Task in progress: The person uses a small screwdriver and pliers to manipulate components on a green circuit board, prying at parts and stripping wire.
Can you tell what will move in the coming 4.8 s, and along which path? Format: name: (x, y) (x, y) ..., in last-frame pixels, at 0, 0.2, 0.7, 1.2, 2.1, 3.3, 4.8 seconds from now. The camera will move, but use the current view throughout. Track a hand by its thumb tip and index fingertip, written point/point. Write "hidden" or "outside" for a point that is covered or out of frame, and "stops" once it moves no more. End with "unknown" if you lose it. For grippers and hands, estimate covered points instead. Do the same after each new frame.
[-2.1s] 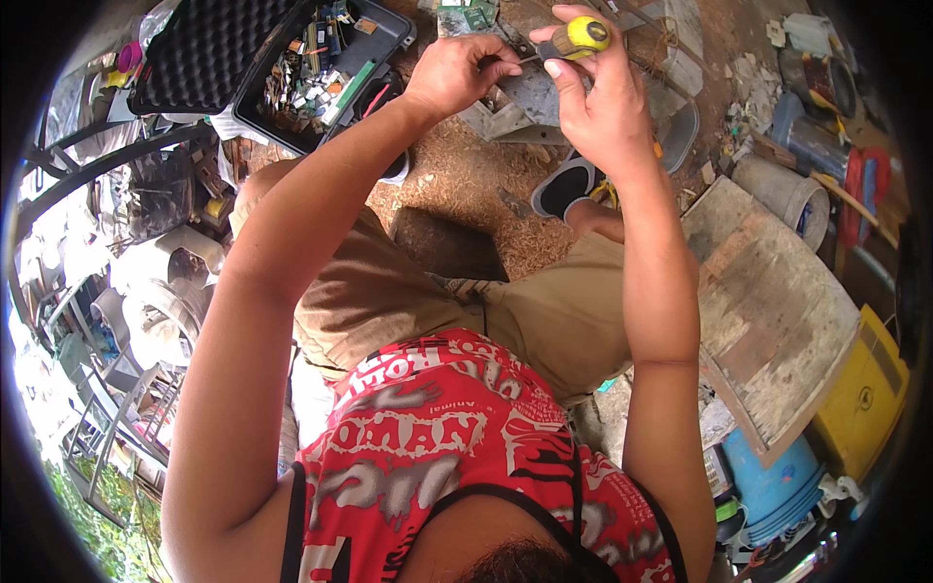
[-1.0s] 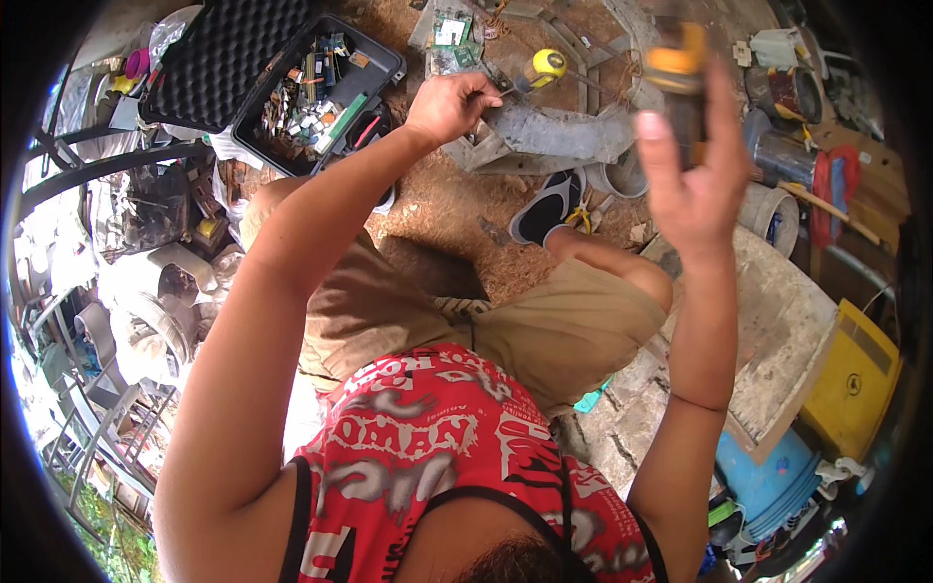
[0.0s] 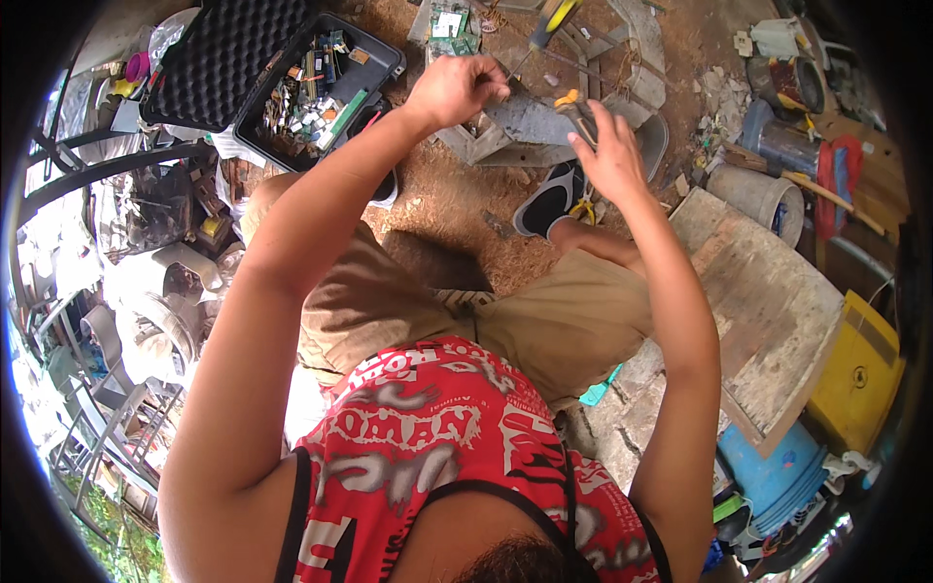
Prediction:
yellow and black screwdriver: (541, 36) (544, 14) (577, 90) (553, 73) (521, 43) (548, 69) (542, 54)
orange and black pliers: (580, 120) (573, 122) (609, 115) stops
small brownish-green circuit board piece: (501, 95) (497, 92) (471, 112) outside outside outside outside
left hand: (505, 90)/(496, 82) (502, 82)/(493, 76) (490, 99)/(489, 93) outside outside outside outside
right hand: (574, 131)/(596, 98) (563, 142)/(585, 100) (582, 101)/(580, 73) (542, 83)/(546, 58) (521, 76)/(529, 41) (545, 80)/(540, 47) (549, 86)/(545, 50)

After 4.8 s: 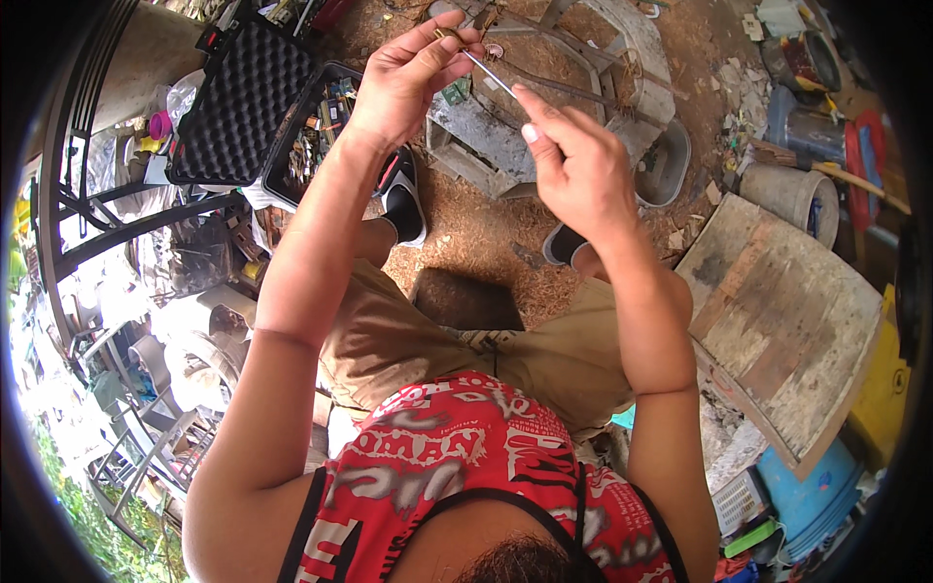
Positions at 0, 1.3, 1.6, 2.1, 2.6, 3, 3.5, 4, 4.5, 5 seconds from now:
yellow and black screwdriver: (518, 98) (529, 107) (539, 106) (573, 116) (548, 122) (512, 102) (486, 87) (539, 118) (504, 97) (506, 96)
small brownish-green circuit board piece: (450, 36) (457, 38) (460, 45) (457, 37) (453, 40) (442, 35) (429, 33) (442, 33) (430, 32) (440, 36)
left hand: (440, 39)/(447, 18) (457, 49)/(458, 19) (462, 60)/(468, 24) (458, 51)/(458, 19) (468, 60)/(464, 21) (459, 50)/(449, 16) (447, 45)/(429, 17) (454, 48)/(439, 7) (444, 47)/(429, 13) (457, 53)/(449, 16)
right hand: (531, 130)/(520, 93) (536, 131)/(525, 94) (552, 127)/(536, 92) (573, 133)/(561, 96) (553, 136)/(540, 102) (517, 135)/(513, 95) (494, 131)/(492, 90) (535, 127)/(525, 94) (512, 134)/(508, 94) (516, 122)/(508, 83)

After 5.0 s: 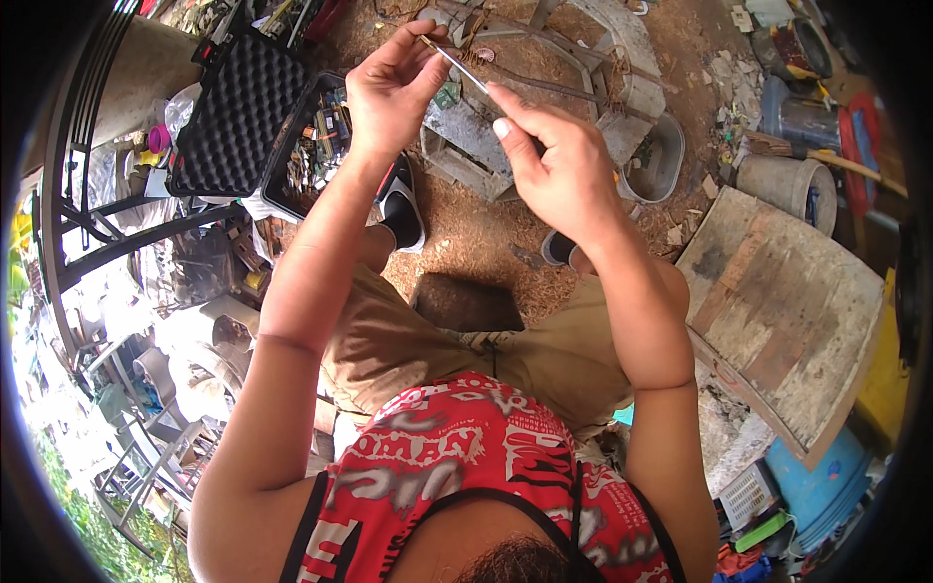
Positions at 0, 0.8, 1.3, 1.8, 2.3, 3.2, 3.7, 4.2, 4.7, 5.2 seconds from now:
yellow and black screwdriver: (493, 98) (487, 100) (535, 119) (576, 80) (537, 82) (549, 93) (729, 151) (588, 121) (552, 124) (524, 117)
small brownish-green circuit board piece: (427, 42) (439, 57) (443, 78) (485, 83) (501, 97) (508, 89) (701, 120) hidden hidden hidden
small circuit board with silver shield: hidden hidden hidden hidden hidden hidden hidden (426, 77) (435, 95) (482, 115)
left hand: (445, 58)/(435, 22) (466, 69)/(448, 39) (459, 89)/(460, 69) (480, 103)/(491, 83) (480, 92)/(510, 82) (493, 87)/(514, 69) (445, 39)/(471, 28) (425, 92)/(419, 64) (443, 105)/(439, 91) (463, 122)/(458, 121)
right hand: (503, 122)/(494, 85) (504, 133)/(494, 104) (538, 123)/(518, 95) (545, 95)/(553, 77) (514, 97)/(516, 85) (505, 104)/(534, 93) (699, 129)/(714, 139) (572, 134)/(574, 119) (540, 138)/(542, 121) (501, 120)/(492, 113)

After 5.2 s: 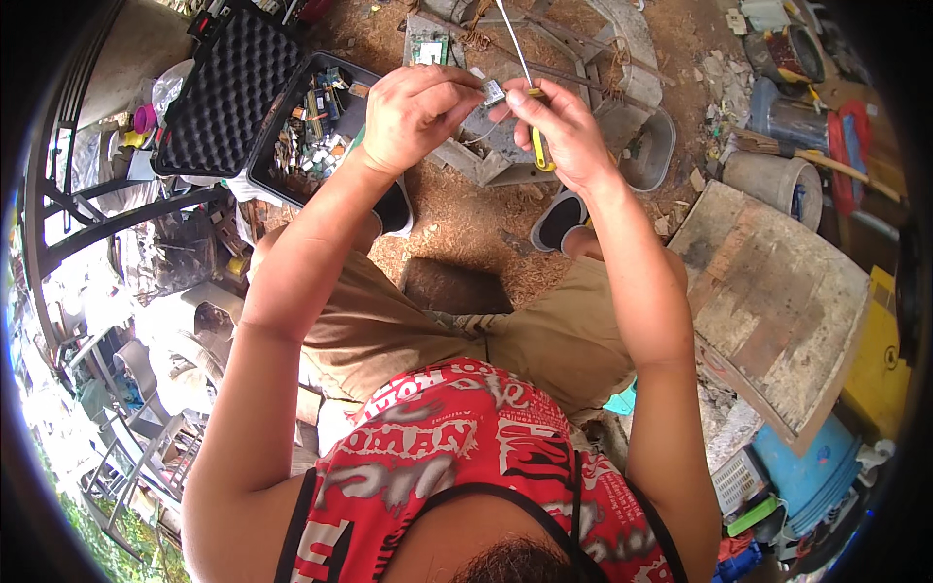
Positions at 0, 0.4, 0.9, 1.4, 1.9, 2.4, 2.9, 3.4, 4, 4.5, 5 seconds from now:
yellow and black screwdriver: (534, 96) (543, 94) (537, 100) (650, 80) (649, 81) (617, 80) (572, 80) (574, 66) (582, 67) (522, 81) (517, 79)
small circuit board with silver shield: (491, 92) (496, 94) (492, 94) (477, 142) (474, 115) (471, 93) (485, 91) (480, 59) (486, 105) stops
left hand: (472, 98)/(468, 96) (479, 101)/(481, 73) (491, 97)/(487, 81) (469, 136)/(489, 106) outside (454, 94)/(455, 83) (480, 98)/(479, 69) (479, 71)/(479, 47) (482, 111)/(483, 101) stops
right hand: (511, 98)/(501, 92) (510, 103)/(508, 92) (508, 108)/(513, 102) (619, 65)/(620, 61) (617, 65)/(618, 58) (584, 68)/(581, 57) (563, 93)/(561, 46) (602, 69)/(561, 42) (559, 73)/(554, 52) (508, 89)/(521, 69) (501, 89)/(518, 67)

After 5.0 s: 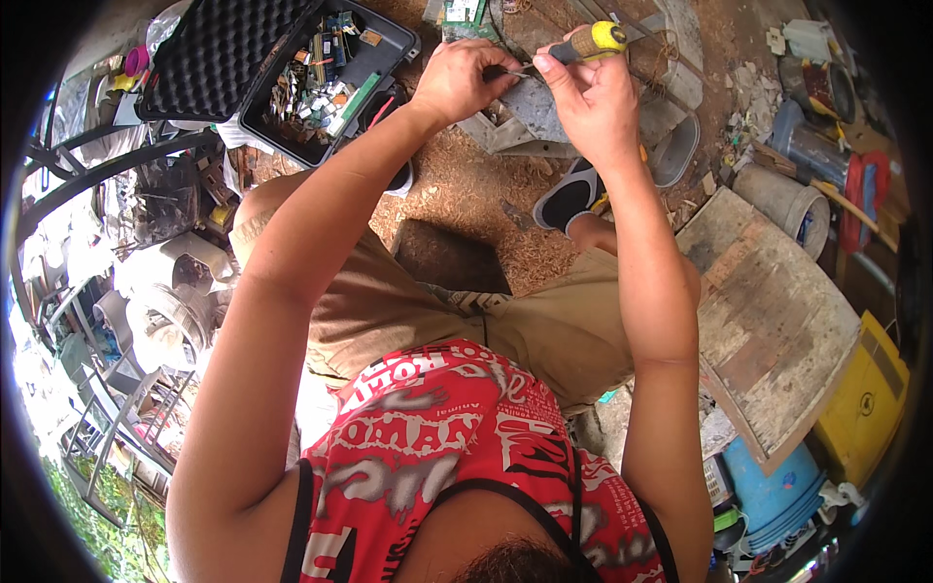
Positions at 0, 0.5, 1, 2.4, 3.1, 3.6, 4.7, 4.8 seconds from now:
yellow and black screwdriver: (563, 51) (560, 52) (555, 55) (544, 52) (551, 62) (555, 63) (591, 23) (591, 28)
orange and black pliers: (628, 132) (628, 132) (628, 132) (628, 132) (648, 99) (785, 87) (590, 112) (590, 112)
right hand: (544, 58)/(566, 38) (540, 60)/(562, 44) (527, 64)/(558, 48) (506, 77)/(544, 37) (633, 125)/(665, 95) (709, 106)/(784, 42) (592, 111)/(652, 44) (592, 98)/(653, 18)

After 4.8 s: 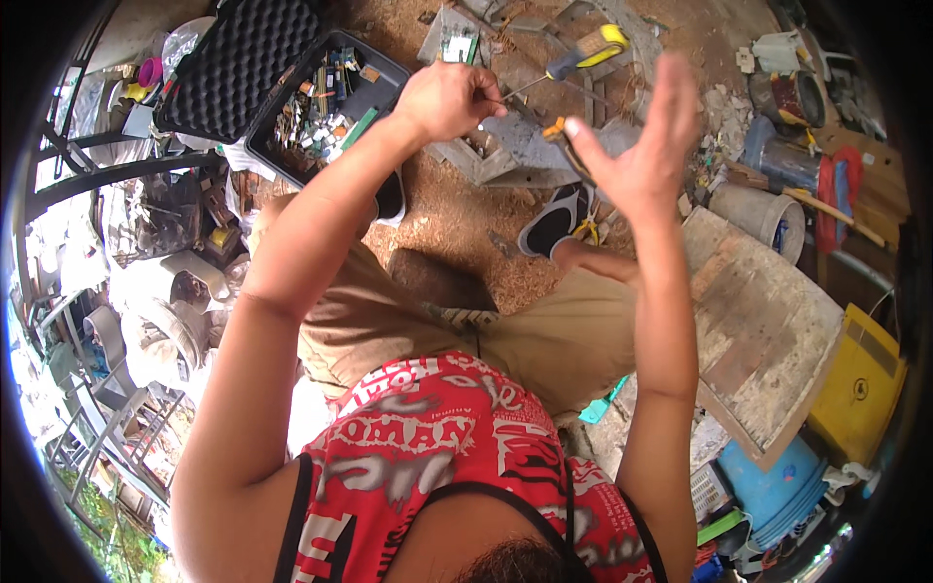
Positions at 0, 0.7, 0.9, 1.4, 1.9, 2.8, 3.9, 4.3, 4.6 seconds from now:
yellow and black screwdriver: (566, 64) (567, 101) (556, 95) (541, 102) (541, 101) (549, 102) (563, 74) (607, 86) (562, 106)
small circuit board with silver shield: (496, 106) (483, 31) (478, 21) (475, 33) (472, 32) (472, 34) (473, 26) (478, 49) (509, 98)
left hand: (495, 111)/(489, 105) (475, 25)/(478, 22) (472, 13)/(477, 12) (463, 11)/(469, 18) (466, 20)/(469, 29) (469, 21)/(476, 28) (471, 24)/(485, 19) (482, 42)/(490, 42) (511, 72)/(518, 87)
right hand: (565, 124)/(612, 51) (558, 108)/(566, 84) (549, 102)/(548, 82) (557, 100)/(522, 89) (544, 106)/(521, 90) (553, 111)/(543, 87) (571, 107)/(563, 72) (580, 92)/(580, 66) (523, 108)/(531, 88)

